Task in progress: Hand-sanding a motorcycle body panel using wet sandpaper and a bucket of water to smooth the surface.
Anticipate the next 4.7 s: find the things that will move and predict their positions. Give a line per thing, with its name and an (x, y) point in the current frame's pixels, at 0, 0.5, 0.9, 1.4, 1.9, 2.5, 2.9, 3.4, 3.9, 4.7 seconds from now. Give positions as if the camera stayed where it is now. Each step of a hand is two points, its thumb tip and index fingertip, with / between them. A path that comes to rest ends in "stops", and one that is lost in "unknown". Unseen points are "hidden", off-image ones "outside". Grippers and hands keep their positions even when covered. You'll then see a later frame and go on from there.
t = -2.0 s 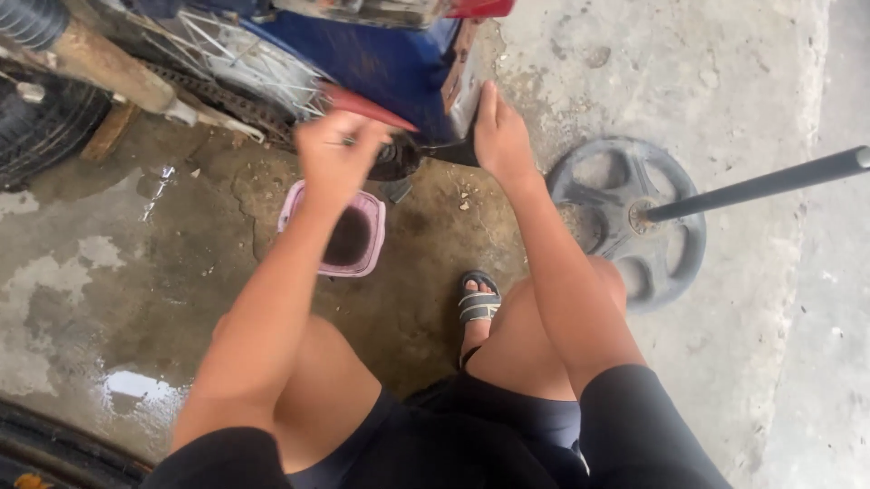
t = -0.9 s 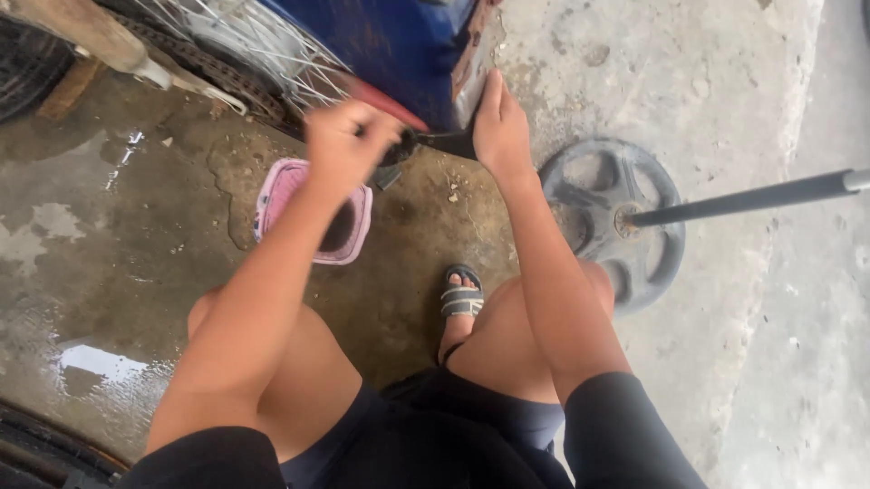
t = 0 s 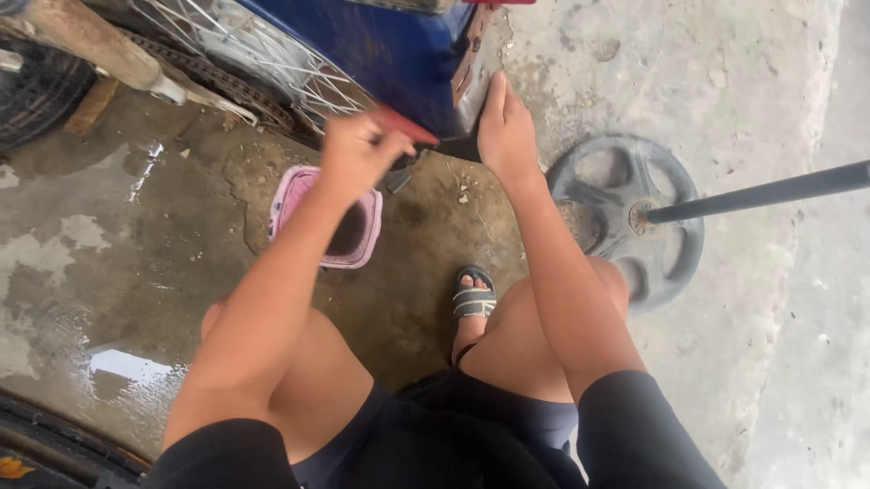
folded red sandpaper: (402, 125) (361, 95) (371, 101) (257, 74) (310, 217) (143, 199) (25, 220) (43, 214) (67, 206) (76, 170)
left hand: (409, 133)/(416, 142) (375, 109)/(385, 122) (381, 113)/(392, 127) (298, 86)/(304, 88) (332, 227)/(331, 204) (183, 205)/(191, 203) (80, 226)/(92, 217) (94, 223)/(97, 211) (98, 204)/(107, 206) (121, 174)/(101, 158)
right hand: (499, 77)/(490, 75) (499, 78)/(480, 84) (500, 78)/(486, 81) (499, 79)/(496, 80) (477, 139)/(509, 104) (344, 239)/(366, 246) (351, 235)/(353, 203) (349, 232)/(348, 214) (259, 189)/(245, 187) (130, 121)/(95, 119)

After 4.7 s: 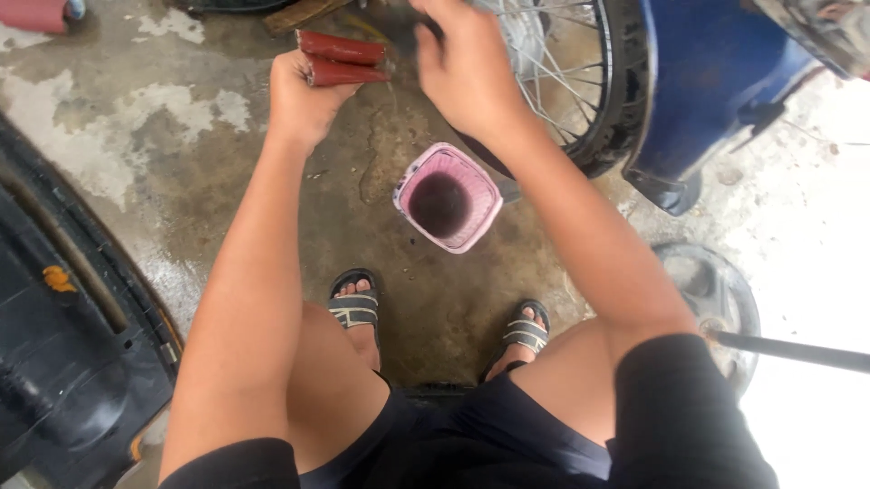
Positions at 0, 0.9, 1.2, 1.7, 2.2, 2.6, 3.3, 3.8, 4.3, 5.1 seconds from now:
folded red sandpaper: (341, 58) (608, 145) (624, 144) (642, 89) (617, 61) (656, 62) (629, 45) (647, 54) (619, 44) (617, 36)
dark flat sanding pad: hidden (549, 252) (562, 253) (566, 256) (573, 260) (577, 251) (559, 251) (560, 252) (555, 256) (564, 258)
left hand: (367, 78)/(365, 59) (605, 163)/(605, 167) (621, 157)/(591, 164) (648, 107)/(640, 111) (593, 59)/(620, 66) (642, 30)/(641, 40) (630, 37)/(631, 56) (649, 73)/(620, 98) (627, 47)/(615, 77) (621, 44)/(601, 82)
right hand: (445, 41)/(425, 27) (577, 251)/(549, 240) (587, 253)/(559, 238) (590, 255)/(564, 241) (598, 258)/(572, 250) (599, 254)/(572, 239) (582, 249)/(555, 241) (580, 252)/(555, 240) (574, 253)/(551, 244) (582, 252)/(560, 241)

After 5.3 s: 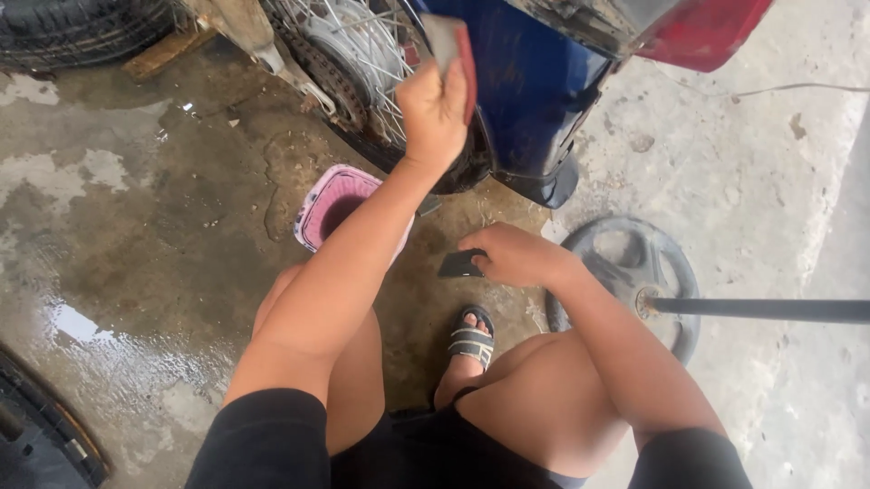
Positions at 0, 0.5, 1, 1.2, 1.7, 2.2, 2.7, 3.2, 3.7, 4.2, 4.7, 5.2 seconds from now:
folded red sandpaper: (455, 57) (463, 64) (438, 45) (433, 35) (455, 59) (465, 66) (433, 37) (417, 31) (381, 81) (439, 128) (479, 128) (495, 116)
dark flat sanding pad: (461, 264) (461, 266) (457, 270) (459, 272) (460, 270) (456, 266) (450, 271) (453, 269) (473, 267) (500, 263) (519, 251) (519, 252)
left hand: (447, 58)/(447, 96) (460, 66)/(455, 105) (443, 57)/(443, 96) (426, 40)/(440, 85) (446, 58)/(441, 100) (461, 65)/(455, 105) (438, 46)/(442, 93) (417, 38)/(441, 82) (345, 60)/(388, 114) (428, 118)/(430, 127) (475, 131)/(466, 119) (486, 115)/(484, 110)
right hand: (478, 261)/(458, 251) (474, 262)/(456, 252) (474, 267)/(454, 257) (474, 267)/(455, 257) (475, 264)/(454, 256) (472, 263)/(452, 254) (469, 265)/(449, 257) (472, 263)/(452, 257) (486, 263)/(469, 253) (507, 259)/(500, 251) (527, 245)/(535, 254) (525, 248)/(528, 247)

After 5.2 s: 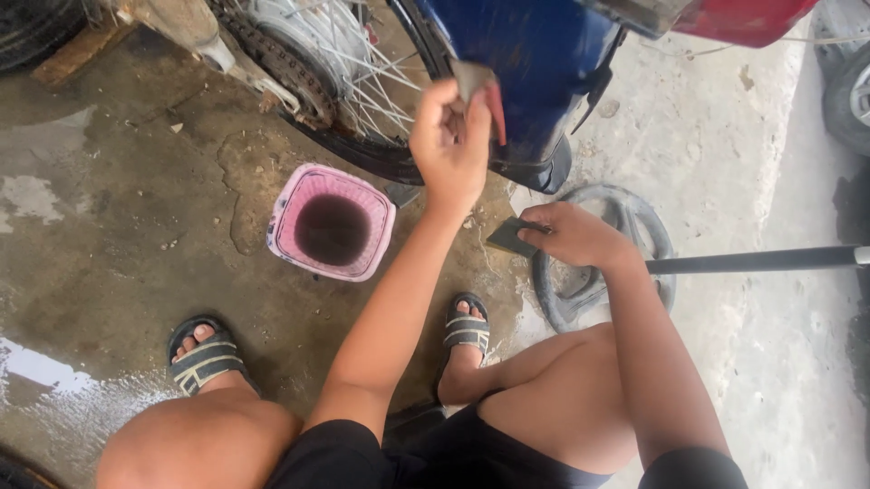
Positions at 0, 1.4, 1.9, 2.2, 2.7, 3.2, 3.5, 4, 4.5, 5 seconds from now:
folded red sandpaper: (485, 98) (481, 134) (486, 139) (472, 103) (480, 126) (488, 165) (489, 167) (487, 166) (496, 159) (481, 136)
left hand: (476, 97)/(473, 92) (477, 113)/(477, 110) (479, 114)/(483, 122) (471, 83)/(477, 73) (486, 110)/(478, 101) (491, 154)/(488, 145) (495, 158)/(493, 146) (483, 154)/(486, 148) (498, 142)/(494, 140) (488, 126)/(482, 134)
right hand: (521, 232)/(522, 229) (518, 227)/(499, 217) (507, 228)/(519, 240) (511, 229)/(525, 243) (526, 233)/(509, 226) (527, 230)/(508, 221) (528, 233)/(511, 223) (530, 234)/(513, 224) (532, 232)/(511, 222) (540, 230)/(517, 221)

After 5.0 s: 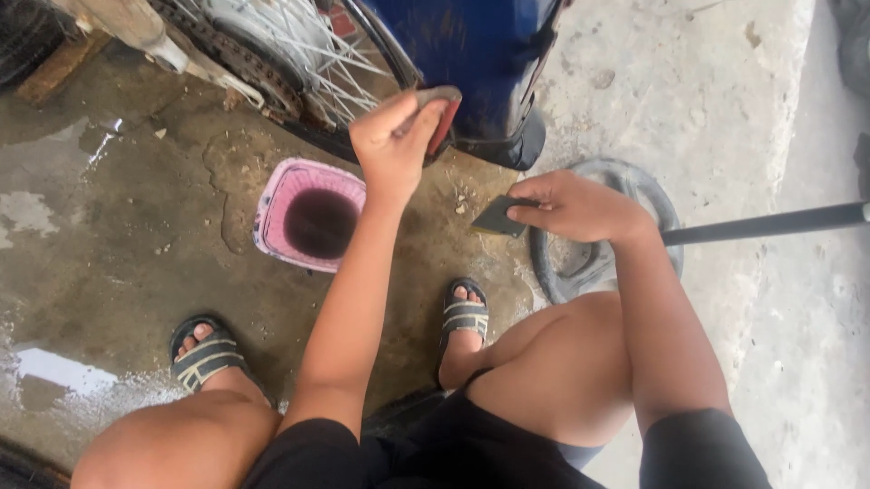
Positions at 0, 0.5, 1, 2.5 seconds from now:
folded red sandpaper: (442, 114) (461, 128) (266, 125) (322, 186)
dark flat sanding pad: (500, 216) (487, 225) (395, 240) (375, 166)
left hand: (448, 103)/(443, 111) (472, 123)/(464, 114) (230, 117)/(252, 103) (305, 176)/(314, 170)
right hand: (516, 208)/(494, 201) (498, 220)/(481, 216) (402, 239)/(388, 224) (379, 168)/(374, 154)

